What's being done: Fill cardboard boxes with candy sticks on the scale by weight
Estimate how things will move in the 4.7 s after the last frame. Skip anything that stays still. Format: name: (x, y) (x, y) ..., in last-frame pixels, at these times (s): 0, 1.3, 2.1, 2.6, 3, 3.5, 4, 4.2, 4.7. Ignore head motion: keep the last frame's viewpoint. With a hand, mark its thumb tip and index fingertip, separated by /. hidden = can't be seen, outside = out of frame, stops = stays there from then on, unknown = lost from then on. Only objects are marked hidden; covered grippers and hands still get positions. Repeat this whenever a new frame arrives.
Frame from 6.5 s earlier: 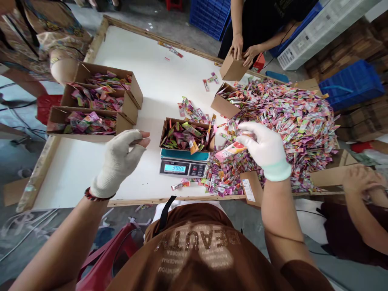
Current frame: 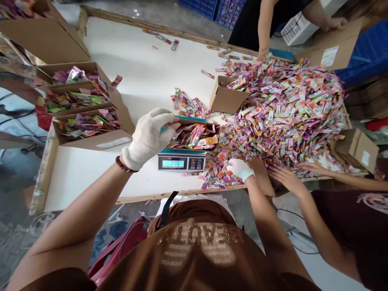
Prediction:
cardboard box of candy sticks: (192, 136) (192, 136) (185, 133) (131, 135) (88, 136) (87, 140) stops
cardboard box of candy sticks: (262, 176) (262, 176) (264, 174) (255, 166) (186, 127) (181, 129) stops
left hand: (178, 124)/(177, 125) (159, 128)/(159, 129) (183, 148)/(185, 146) unknown
right hand: (241, 169)/(245, 168) (231, 162)/(229, 152) (258, 160)/(261, 159) (262, 169)/(263, 168) (195, 143)/(194, 142) (218, 160)/(226, 155) unknown

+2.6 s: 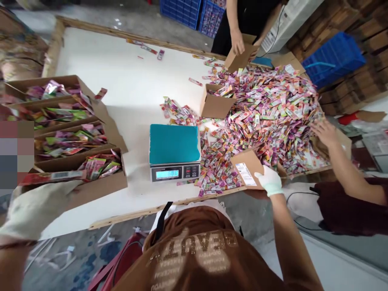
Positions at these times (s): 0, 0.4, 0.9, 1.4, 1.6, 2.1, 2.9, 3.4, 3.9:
cardboard box of candy sticks: (121, 150) (72, 155) (70, 159) stops
cardboard box of candy sticks: (249, 170) (179, 140) (175, 143) (175, 143) (175, 143) (175, 143) (175, 143) (175, 143) (178, 143)
small bunch of candy sticks: hidden hidden hidden hidden hidden (218, 146) (239, 122) (249, 145) (220, 156)
right hand: (255, 171)/(257, 170) (189, 153)/(188, 151) (213, 166)/(220, 160) unknown

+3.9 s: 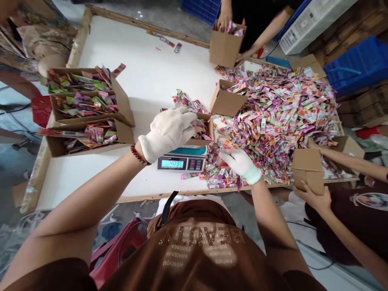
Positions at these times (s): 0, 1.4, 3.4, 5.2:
cardboard box of candy sticks: (189, 129) hidden (70, 120) (70, 120)
cardboard box of candy sticks: (229, 99) (222, 110) (189, 132) (189, 132)
right hand: (220, 153)/(228, 163) (232, 120)/(229, 113) unknown

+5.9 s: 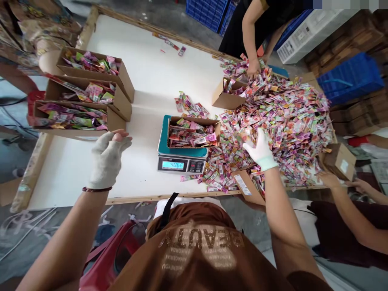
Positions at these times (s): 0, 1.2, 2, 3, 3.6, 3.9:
cardboard box of candy sticks: (193, 133) (149, 145) (84, 118) stops
cardboard box of candy sticks: (249, 188) (250, 178) (186, 132) (191, 132) stops
small bunch of candy sticks: hidden hidden hidden (188, 125) (239, 117) (251, 138)
left hand: (123, 135)/(123, 132) (145, 162)/(150, 163) (93, 134)/(88, 133) (176, 129)/(174, 130) (212, 127)/(215, 123) (144, 129)/(146, 123)
right hand: (245, 142)/(254, 129) (254, 178)/(253, 177) (203, 143)/(204, 136) (190, 129)/(191, 126) (234, 129)/(233, 122) (247, 141)/(251, 132)

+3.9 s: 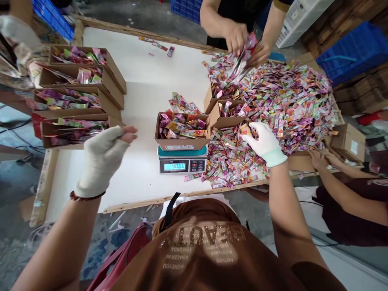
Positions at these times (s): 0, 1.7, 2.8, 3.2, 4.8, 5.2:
cardboard box of candy sticks: (182, 131) (183, 126) (106, 170) (67, 103) stops
cardboard box of candy sticks: (227, 116) (226, 112) (174, 130) (174, 130) (88, 167) (88, 155)
left hand: (134, 136)/(137, 131) (173, 131)/(173, 128) (111, 182)/(113, 183) (147, 180)/(147, 175) unknown
right hand: (243, 135)/(246, 126) (226, 117)/(228, 120) (220, 156)/(219, 151) (219, 164)/(220, 168) (111, 179)/(109, 179) (210, 113)/(210, 103)

